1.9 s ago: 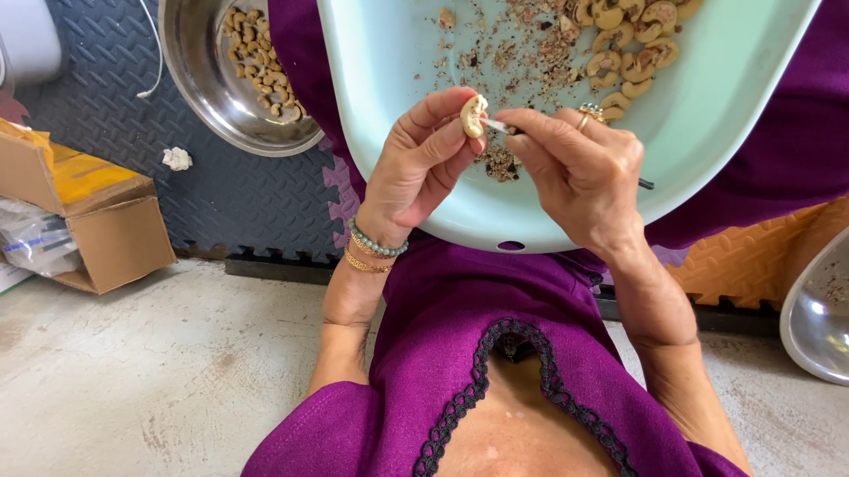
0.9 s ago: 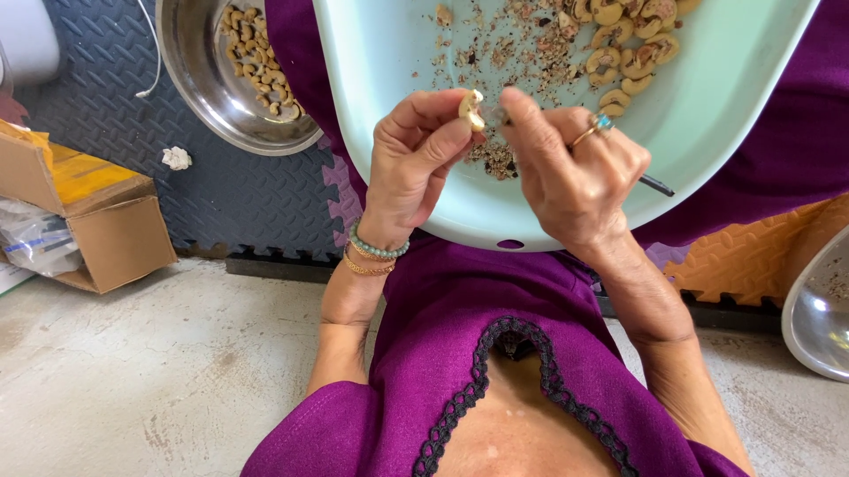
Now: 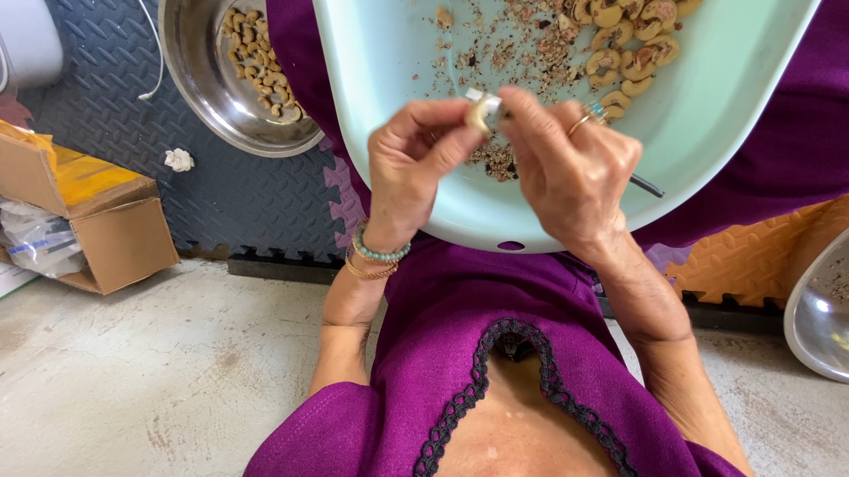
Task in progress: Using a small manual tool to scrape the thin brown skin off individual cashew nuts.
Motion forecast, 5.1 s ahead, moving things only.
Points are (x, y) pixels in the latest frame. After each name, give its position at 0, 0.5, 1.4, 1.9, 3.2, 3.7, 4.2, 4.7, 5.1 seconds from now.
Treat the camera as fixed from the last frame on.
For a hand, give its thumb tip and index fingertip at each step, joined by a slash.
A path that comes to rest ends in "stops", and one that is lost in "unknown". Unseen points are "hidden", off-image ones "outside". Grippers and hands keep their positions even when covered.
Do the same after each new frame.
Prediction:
small black-handled knife: (560, 143) (554, 149) (526, 108) (597, 87) (579, 66) (583, 74) (566, 50) (595, 41) (596, 49)
pale cashew nut: (476, 117) (466, 111) (225, 82) hidden hidden hidden hidden hidden hidden
split cashew nut: hidden hidden hidden hidden hidden (520, 71) (508, 65) (511, 56) (513, 55)
left hand: (475, 146)/(466, 109) (450, 130)/(457, 86) (234, 88)/(222, 71) (331, 21)/(329, 10) (533, 84)/(534, 47) (515, 93)/(520, 49) (509, 95)/(516, 38) (511, 89)/(516, 28) (512, 84)/(517, 36)
right hand: (507, 111)/(508, 89) (509, 134)/(500, 112) (519, 119)/(507, 99) (594, 96)/(578, 74) (530, 74)/(534, 43) (540, 68)/(536, 51) (525, 54)/(527, 26) (524, 56)/(542, 11) (525, 56)/(546, 15)

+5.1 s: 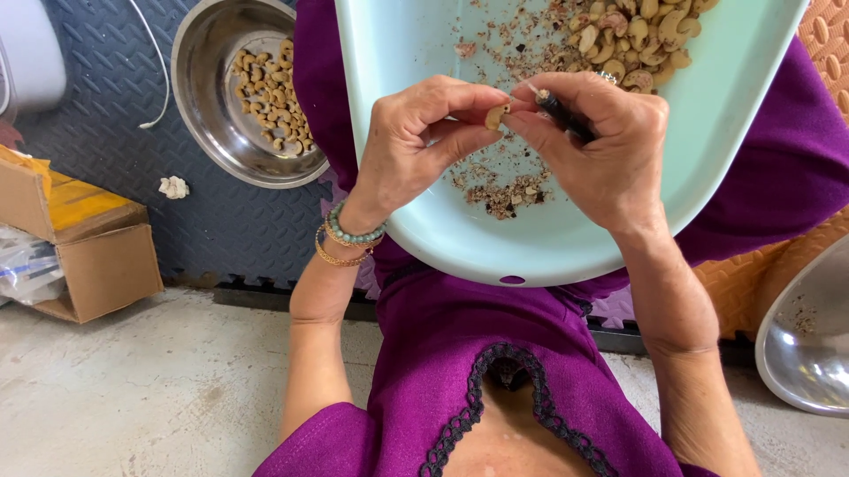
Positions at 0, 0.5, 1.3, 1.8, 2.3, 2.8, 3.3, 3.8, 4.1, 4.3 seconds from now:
small black-handled knife: (565, 117) (571, 117) (583, 104) (561, 121) (551, 137) (546, 155) (549, 154) (557, 152) (544, 116) (584, 101)
split cashew nut: (496, 118) (497, 120) (512, 118) (491, 130) (475, 141) (464, 124) (469, 138) (480, 143) (484, 155) (436, 160)
left hand: (495, 141)/(499, 104) (492, 141)/(502, 105) (463, 119)/(484, 100) (293, 152)/(272, 123) (470, 156)/(471, 115) (454, 133)/(453, 106) (459, 145)/(457, 126) (464, 150)/(465, 127) (471, 164)/(482, 137) (425, 162)/(431, 145)
right hand: (506, 118)/(523, 88) (523, 124)/(549, 105) (532, 122)/(560, 102) (511, 130)/(535, 111) (498, 131)/(514, 122) (501, 141)/(492, 123) (499, 148)/(495, 130) (502, 133)/(502, 116) (531, 115)/(526, 102) (574, 106)/(558, 99)

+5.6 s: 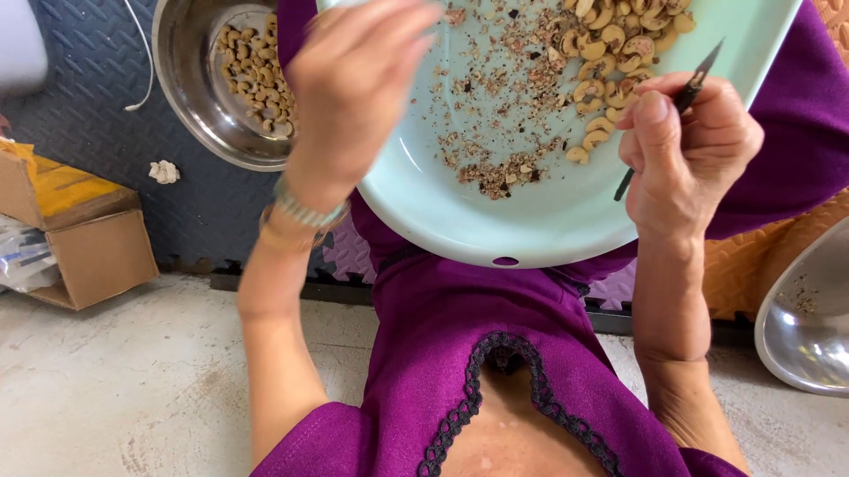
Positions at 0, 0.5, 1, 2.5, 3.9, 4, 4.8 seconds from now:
small black-handled knife: (674, 109) (671, 108) (669, 107) (566, 131) (572, 139) stops
cashew nut with brown skin: hidden hidden hidden (501, 75) (503, 90) (500, 92) (493, 93)
right hand: (649, 98)/(648, 96) (644, 100)/(642, 96) (641, 99)/(638, 95) (528, 120)/(521, 101) (517, 127)/(517, 106) stops

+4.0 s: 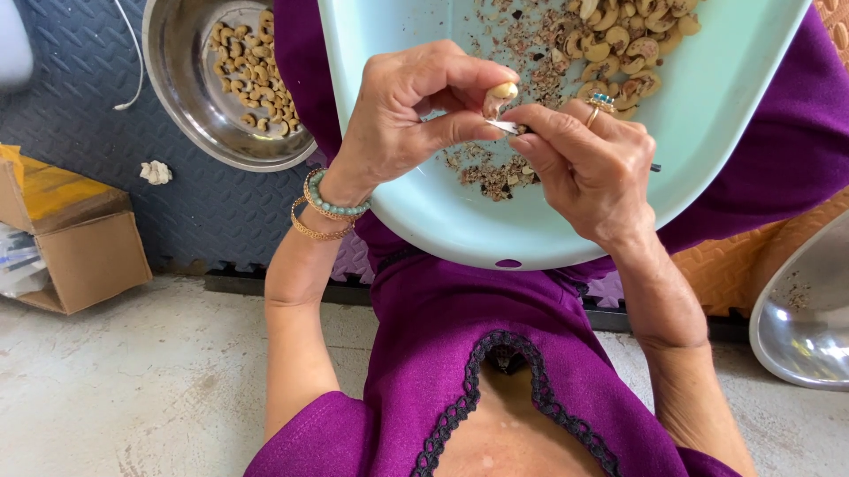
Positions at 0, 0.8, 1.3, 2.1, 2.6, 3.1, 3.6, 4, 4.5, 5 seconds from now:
small black-handled knife: (568, 143) (566, 141) (576, 138) (554, 126) (547, 138) (545, 135) (561, 116) (551, 138) (564, 128) (553, 130)
cashew nut with brown skin: (497, 98) (491, 99) (486, 106) (481, 108) (483, 112) (478, 123) (477, 114) (480, 117) (476, 121) (484, 113)
left hand: (500, 138)/(505, 84) (495, 139)/(498, 82) (487, 147)/(493, 95) (487, 146)/(496, 87) (482, 121)/(490, 85) (487, 146)/(489, 95) (470, 135)/(481, 93) (482, 125)/(482, 107) (475, 127)/(476, 103) (473, 139)/(474, 110)
right hand: (510, 134)/(511, 113) (511, 131)/(507, 111) (508, 107)/(514, 90) (503, 125)/(519, 88) (485, 131)/(507, 119) (489, 127)/(500, 103) (508, 114)/(518, 87) (496, 125)/(500, 105) (510, 127)/(507, 106) (491, 124)/(502, 120)

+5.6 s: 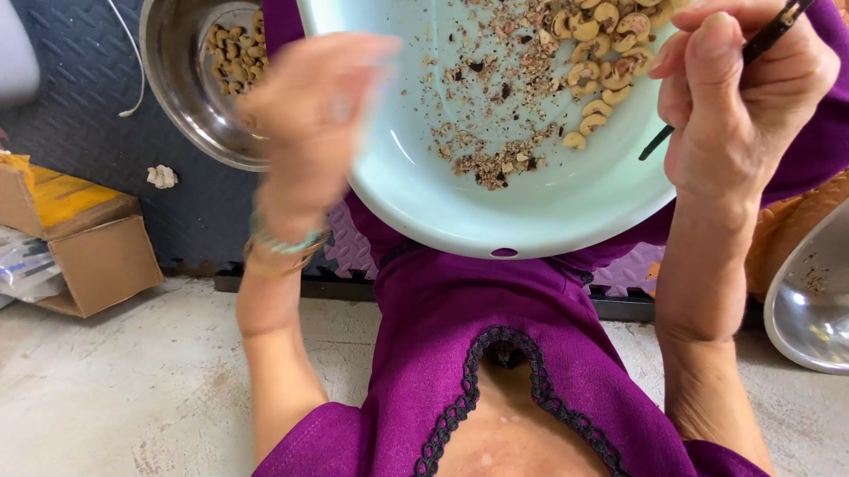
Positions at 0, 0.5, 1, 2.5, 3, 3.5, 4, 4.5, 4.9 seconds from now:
small black-handled knife: (743, 58) (733, 57) (614, 84) (565, 124) (565, 127) (568, 122) (556, 105) (538, 92) (545, 118)
plump cashew nut: hidden hidden (536, 62) (494, 103) (473, 99) (471, 101) (460, 81) (462, 77) (460, 72)
left hand: (371, 61)/(380, 44) (579, 14)/(588, 11) (517, 86)/(528, 42) (495, 127)/(502, 76) (478, 133)/(481, 76) (474, 137)/(477, 81) (470, 113)/(465, 59) (467, 108)/(456, 58) (456, 102)/(442, 72)
right hand: (716, 34)/(687, 26) (699, 29)/(675, 26) (549, 72)/(564, 40) (521, 117)/(511, 93) (515, 127)/(500, 103) (505, 109)/(499, 85) (490, 114)/(505, 70) (485, 102)/(497, 53) (493, 94)/(490, 71)

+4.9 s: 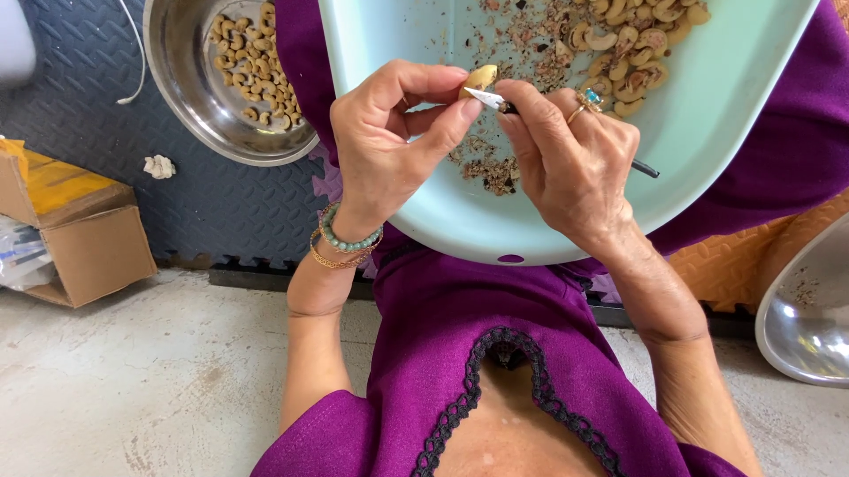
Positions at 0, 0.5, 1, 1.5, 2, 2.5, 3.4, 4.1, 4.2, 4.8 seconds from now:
small black-handled knife: (557, 130) (558, 130) (561, 126) (557, 134) (555, 131) (559, 109) (538, 108) (549, 133) (547, 131) (548, 116)
plump cashew nut: (479, 81) (474, 80) (466, 81) (466, 81) (468, 84) (478, 110) (474, 101) (466, 90) (466, 90) (481, 115)
left hand: (472, 109)/(461, 80) (468, 111)/(438, 99) (461, 110)/(436, 89) (461, 114)/(436, 95) (467, 116)/(461, 73) (475, 144)/(471, 98) (468, 131)/(467, 86) (468, 121)/(455, 85) (468, 122)/(455, 86) (459, 123)/(471, 88)
right hand: (507, 103)/(507, 81) (506, 97)/(507, 77) (509, 97)/(509, 77) (505, 98)/(506, 78) (504, 103)/(505, 84) (515, 77)/(516, 58) (495, 112)/(499, 69) (498, 112)/(493, 90) (497, 112)/(492, 90) (489, 116)/(503, 77)

